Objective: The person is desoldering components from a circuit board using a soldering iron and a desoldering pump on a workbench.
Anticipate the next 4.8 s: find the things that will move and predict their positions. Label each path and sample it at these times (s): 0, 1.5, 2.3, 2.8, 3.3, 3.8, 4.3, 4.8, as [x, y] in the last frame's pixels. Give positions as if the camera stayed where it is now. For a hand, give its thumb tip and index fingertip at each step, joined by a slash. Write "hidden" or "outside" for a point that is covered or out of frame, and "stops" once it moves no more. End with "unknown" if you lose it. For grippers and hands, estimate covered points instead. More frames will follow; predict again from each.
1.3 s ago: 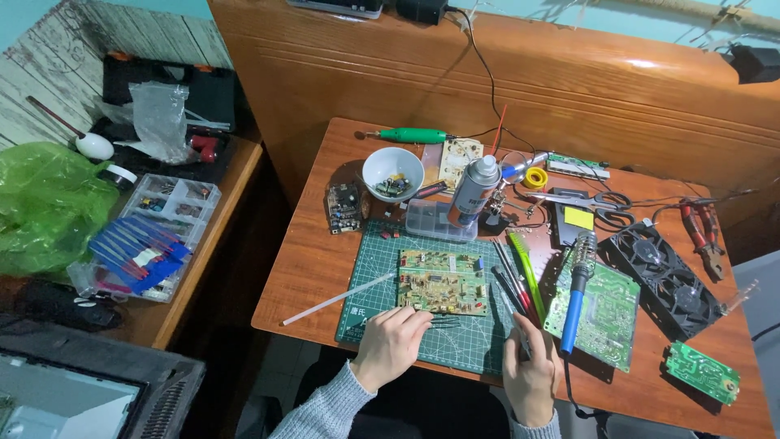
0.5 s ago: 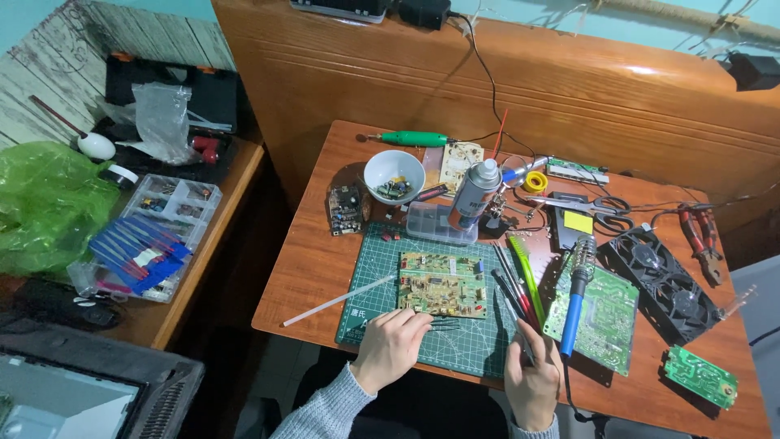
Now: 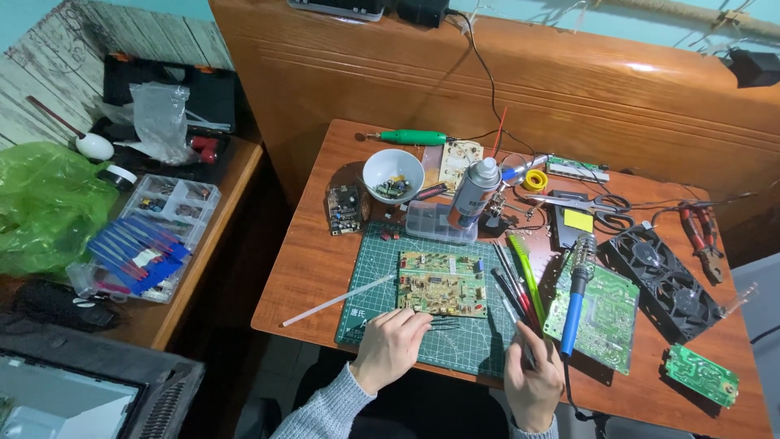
silver pen-shaped tool: [517, 326] [499, 338] [507, 309] [506, 304] [500, 303] stops
left hand: [427, 324]/[430, 320] [427, 325]/[430, 319] [427, 324]/[430, 320] [427, 325]/[432, 321] [429, 326]/[434, 326] [423, 325]/[432, 329] [418, 320]/[425, 318] [389, 286]/[396, 281]
right hand: [518, 343]/[519, 325] [500, 350]/[499, 332] [515, 335]/[509, 316] [502, 334]/[505, 309] [504, 334]/[506, 313] [502, 335]/[505, 316] [495, 340]/[496, 322] [429, 326]/[432, 305]

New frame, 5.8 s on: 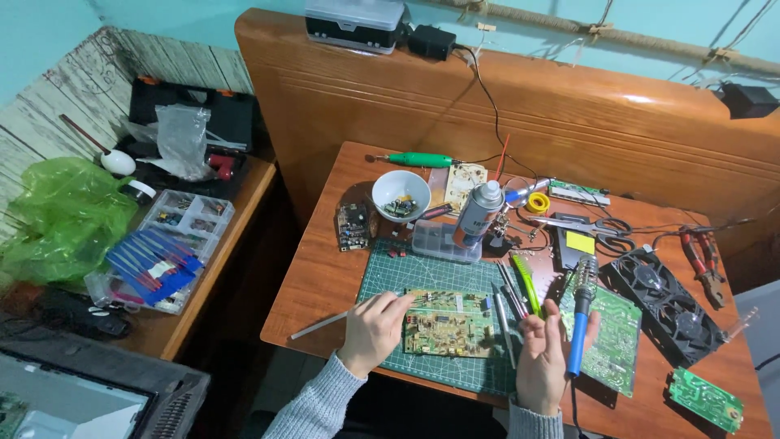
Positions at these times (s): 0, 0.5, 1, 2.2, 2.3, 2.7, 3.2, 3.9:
blue-handled soldering iron: [580, 315] [547, 356] [508, 325] [500, 331] stops
right hand: [552, 316]/[599, 305] [548, 362]/[545, 356] [504, 316]/[498, 301] [497, 318]/[497, 321] [501, 320]/[503, 329] [499, 320]/[501, 332] [502, 323]/[505, 337] [502, 321]/[506, 338]

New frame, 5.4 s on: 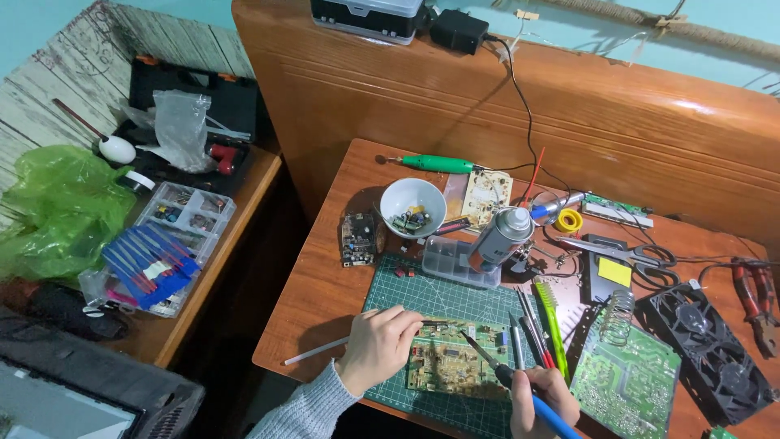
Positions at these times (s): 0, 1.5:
blue-handled soldering iron: [516, 384] [560, 364]
right hand: [519, 370]/[522, 388] [547, 342]/[542, 362]

